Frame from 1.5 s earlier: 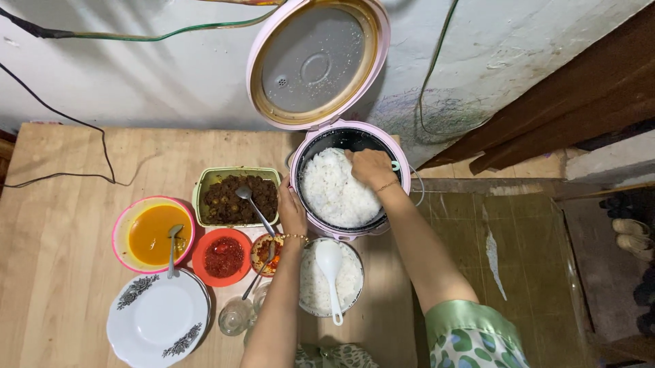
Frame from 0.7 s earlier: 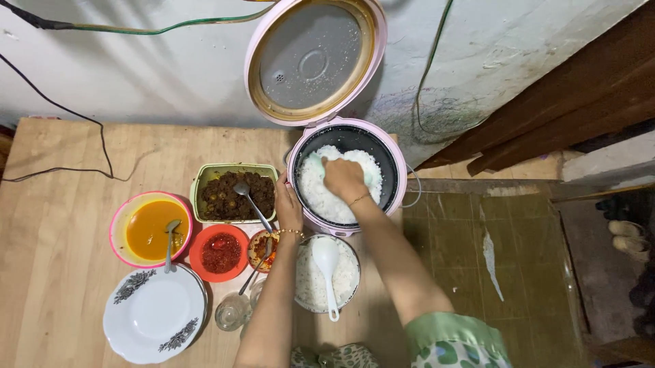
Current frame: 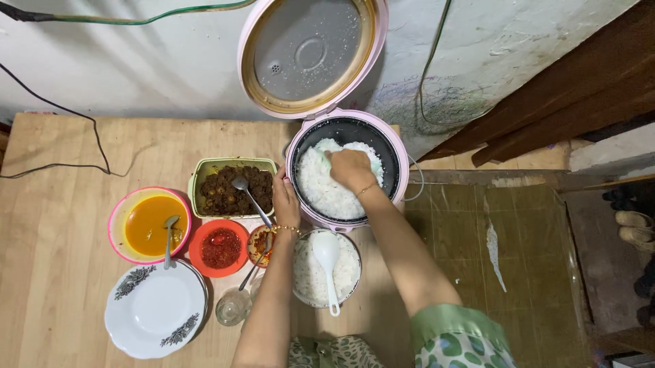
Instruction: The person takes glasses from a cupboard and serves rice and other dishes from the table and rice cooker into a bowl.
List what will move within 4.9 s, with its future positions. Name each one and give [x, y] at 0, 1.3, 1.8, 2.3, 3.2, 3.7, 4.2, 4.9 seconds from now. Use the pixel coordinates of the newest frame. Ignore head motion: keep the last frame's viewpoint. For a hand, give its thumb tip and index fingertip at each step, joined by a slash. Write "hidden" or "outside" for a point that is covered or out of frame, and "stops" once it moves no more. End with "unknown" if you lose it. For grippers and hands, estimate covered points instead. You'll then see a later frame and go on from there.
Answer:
mint green rice paddle: [336, 153] [374, 155] [367, 161] [375, 164] [371, 158] [366, 189] [346, 191] [346, 178]
right hand: [337, 164]/[328, 157] [375, 152]/[376, 151] [364, 162]/[364, 165] [376, 165]/[377, 164] [376, 161]/[378, 163] [374, 185]/[376, 186] [343, 195]/[333, 186] [346, 185]/[342, 177]

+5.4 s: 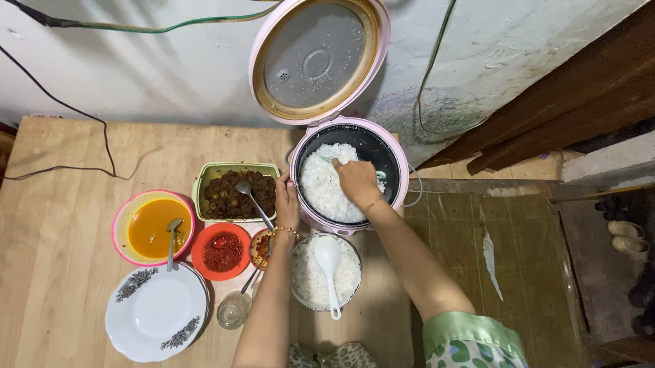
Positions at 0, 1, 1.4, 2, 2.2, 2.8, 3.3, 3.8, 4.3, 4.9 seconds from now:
mint green rice paddle: [342, 166] [351, 163] [373, 158] [354, 177] [338, 169] [332, 179] [347, 158] [350, 196] [342, 184] [331, 174]
right hand: [345, 168]/[335, 159] [356, 167]/[350, 164] [371, 167]/[369, 156] [362, 187]/[355, 179] [341, 178]/[340, 177] [341, 186]/[328, 183] [351, 158]/[352, 159] [354, 193]/[353, 191] [342, 187]/[341, 187] [329, 173]/[333, 177]

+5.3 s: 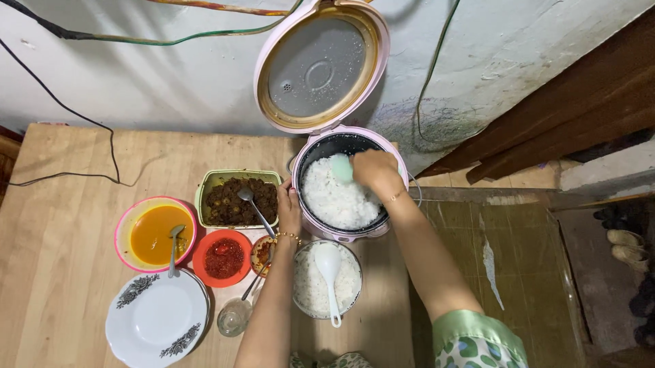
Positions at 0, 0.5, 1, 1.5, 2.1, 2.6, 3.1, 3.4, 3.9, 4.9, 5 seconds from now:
mint green rice paddle: [350, 169] [349, 196] [349, 186] [354, 160] [348, 155] [343, 189] [352, 189] [351, 198] [352, 176] [345, 190] [349, 198]
left hand: [291, 189]/[292, 179] [290, 187]/[291, 177] [289, 189]/[290, 178] [288, 188]/[288, 178] [285, 188]/[286, 179] [283, 186]/[284, 177] stops
right hand: [355, 173]/[359, 174] [354, 194]/[354, 193] [358, 190]/[359, 193] [358, 163]/[359, 164] [357, 158]/[359, 155] [351, 181]/[352, 180] [360, 192]/[360, 195] [355, 194]/[348, 196] [355, 177]/[355, 178] [347, 197]/[345, 199] [358, 193]/[357, 194]

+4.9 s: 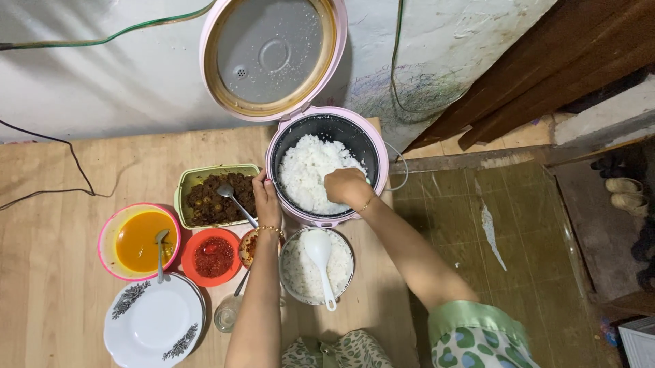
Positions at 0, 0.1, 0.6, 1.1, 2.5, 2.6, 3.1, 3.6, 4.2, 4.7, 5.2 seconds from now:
mint green rice paddle: [336, 182] [340, 190] [344, 183] [348, 164] [332, 159] [327, 173] [319, 162] [334, 180] [328, 195] [315, 179] [326, 141]
right hand: [338, 189]/[336, 191] [348, 185]/[348, 185] [350, 186]/[349, 186] [348, 165]/[348, 168] [336, 162]/[333, 162] [331, 169]/[331, 170] [322, 164]/[331, 167] [346, 189]/[347, 188] [329, 197]/[329, 199] [317, 182]/[317, 184] [329, 138]/[335, 149]

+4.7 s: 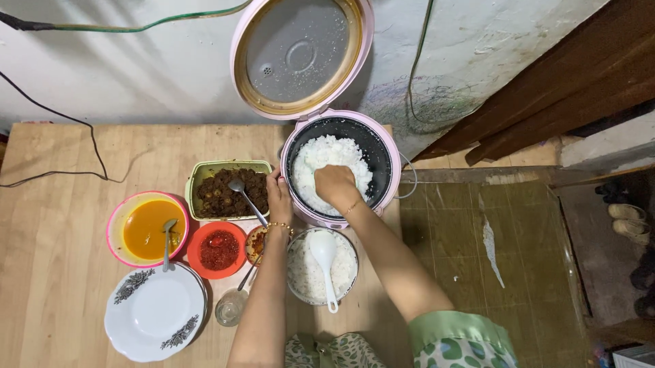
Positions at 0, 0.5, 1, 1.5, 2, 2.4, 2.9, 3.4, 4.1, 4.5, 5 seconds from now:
mint green rice paddle: [323, 179] [336, 141] [342, 176] [337, 179] [348, 162] [352, 147] [349, 182] [352, 159] [334, 157] [345, 152] [330, 172]
right hand: [325, 181]/[325, 184] [339, 138]/[344, 149] [352, 175]/[355, 173] [342, 183]/[342, 183] [353, 166]/[354, 167] [362, 154]/[361, 153] [360, 181]/[358, 180] [357, 161]/[356, 161] [339, 161]/[337, 163] [356, 154]/[355, 156] [333, 178]/[332, 177]

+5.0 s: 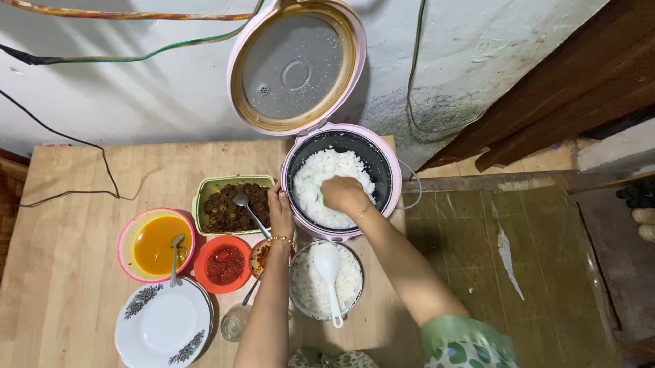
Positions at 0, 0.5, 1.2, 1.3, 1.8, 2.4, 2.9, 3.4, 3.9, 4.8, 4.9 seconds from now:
mint green rice paddle: [330, 192] [334, 161] [357, 154] [359, 161] [340, 146] [333, 156] [319, 177] [340, 150] [344, 183] [325, 172] [322, 194]
right hand: [332, 198]/[331, 197] [342, 163]/[342, 163] [358, 156]/[359, 158] [362, 167]/[364, 167] [339, 149]/[349, 154] [334, 162]/[346, 162] [328, 180]/[327, 182] [345, 151]/[344, 153] [346, 183]/[342, 183] [330, 173]/[337, 176] [329, 191]/[328, 193]

